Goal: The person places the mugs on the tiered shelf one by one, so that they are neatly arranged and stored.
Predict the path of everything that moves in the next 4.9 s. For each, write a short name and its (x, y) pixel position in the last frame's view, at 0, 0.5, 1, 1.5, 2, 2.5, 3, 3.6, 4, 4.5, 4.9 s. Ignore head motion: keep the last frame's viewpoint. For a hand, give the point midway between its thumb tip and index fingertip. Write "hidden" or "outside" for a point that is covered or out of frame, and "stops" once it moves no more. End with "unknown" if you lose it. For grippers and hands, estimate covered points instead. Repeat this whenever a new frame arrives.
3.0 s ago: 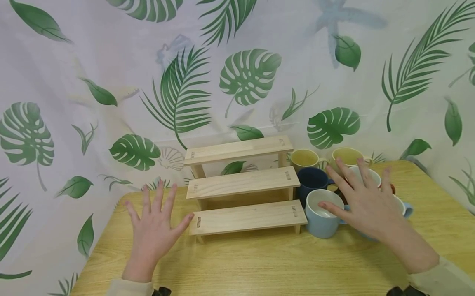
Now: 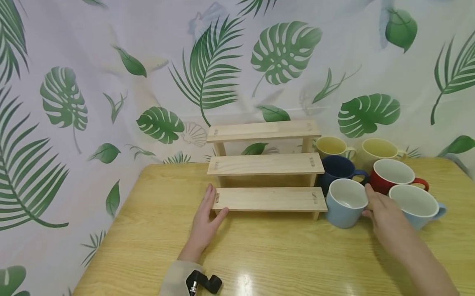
light blue mug: (346, 203) (346, 203) (346, 203) (346, 203) (345, 203) (346, 203) (346, 204) (347, 204) (348, 204) (348, 189) (326, 170)
right hand: (360, 194) (360, 194) (360, 194) (359, 195) (357, 197) (357, 192) (354, 192) (357, 193) (358, 192) (361, 180) (343, 161)

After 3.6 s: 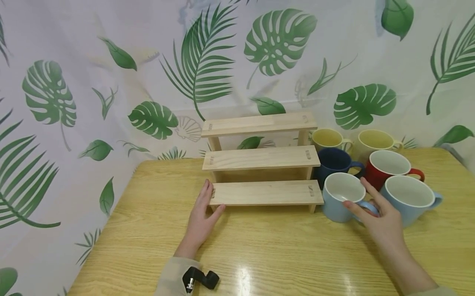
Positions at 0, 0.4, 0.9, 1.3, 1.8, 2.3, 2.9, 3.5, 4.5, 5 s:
light blue mug: (343, 197) (344, 197) (344, 182) (322, 163) (284, 143) (254, 122) (236, 112) (230, 110) stops
right hand: (353, 186) (354, 185) (357, 173) (339, 153) (301, 128) (271, 107) (253, 98) (246, 96) (246, 97) (260, 111)

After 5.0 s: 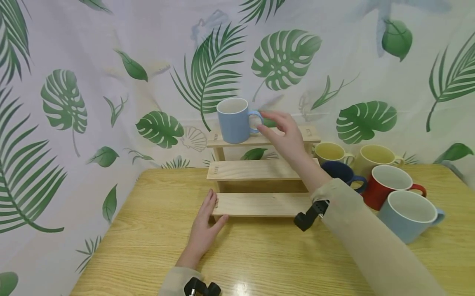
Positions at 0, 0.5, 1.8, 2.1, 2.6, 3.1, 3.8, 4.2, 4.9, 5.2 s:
right hand: (265, 123) (295, 153) (384, 186) (395, 188) (405, 194) (414, 199) (408, 204) (408, 200) stops

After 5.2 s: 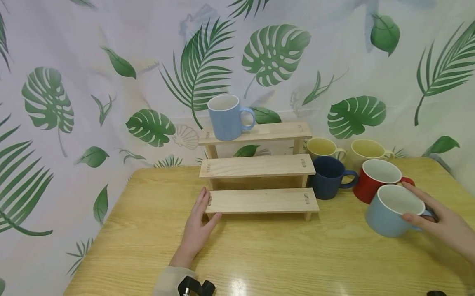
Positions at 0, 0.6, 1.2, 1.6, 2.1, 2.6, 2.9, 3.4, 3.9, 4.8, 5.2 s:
light blue mug: (394, 210) (394, 210) (392, 210) (392, 211) (382, 210) (362, 184) (346, 163) (316, 136) (287, 120) (272, 113) (272, 113)
right hand: (396, 192) (398, 193) (399, 193) (401, 192) (393, 188) (379, 168) (364, 150) (334, 123) (302, 107) (287, 101) (288, 103)

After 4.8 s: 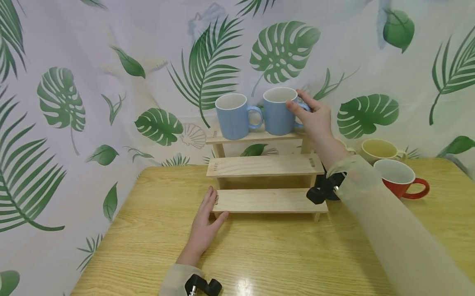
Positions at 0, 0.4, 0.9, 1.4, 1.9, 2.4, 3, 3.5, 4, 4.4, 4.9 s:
dark navy mug: (324, 183) (324, 183) (324, 183) (324, 183) (324, 183) (324, 183) (340, 178) stops
right hand: (295, 99) (296, 101) (307, 118) (329, 149) (343, 163) (346, 164) (346, 167) stops

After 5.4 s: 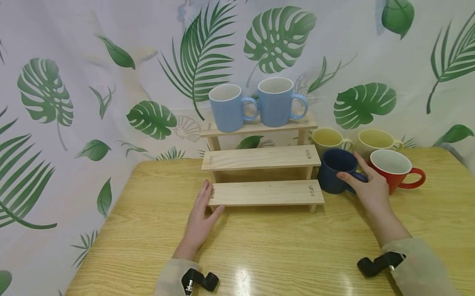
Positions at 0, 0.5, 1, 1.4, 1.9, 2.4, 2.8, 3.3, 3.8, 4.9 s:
dark navy mug: (337, 171) (341, 171) (344, 166) (347, 159) (348, 154) (330, 159) (306, 160) (279, 150) (263, 145) (230, 146)
right hand: (346, 159) (350, 159) (355, 154) (361, 148) (363, 145) (348, 149) (321, 148) (294, 135) (277, 130) (245, 130)

